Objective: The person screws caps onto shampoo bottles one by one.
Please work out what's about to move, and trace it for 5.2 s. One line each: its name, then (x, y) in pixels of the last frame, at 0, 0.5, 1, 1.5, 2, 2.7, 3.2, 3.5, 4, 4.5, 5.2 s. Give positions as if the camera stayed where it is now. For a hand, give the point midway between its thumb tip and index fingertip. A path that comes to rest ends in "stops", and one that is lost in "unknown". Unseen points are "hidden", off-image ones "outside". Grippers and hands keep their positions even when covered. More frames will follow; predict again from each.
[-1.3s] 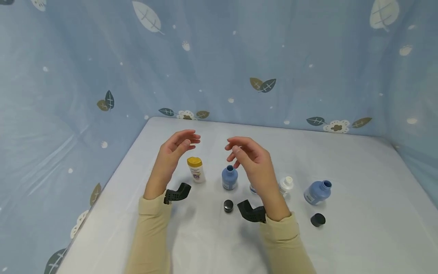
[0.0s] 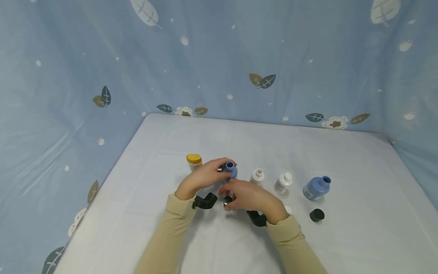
black bottle cap: (228, 202) (226, 204) (232, 187) (236, 162) (233, 164) (231, 166) stops
right hand: (221, 204) (222, 204) (228, 186) (233, 161) (228, 164) stops

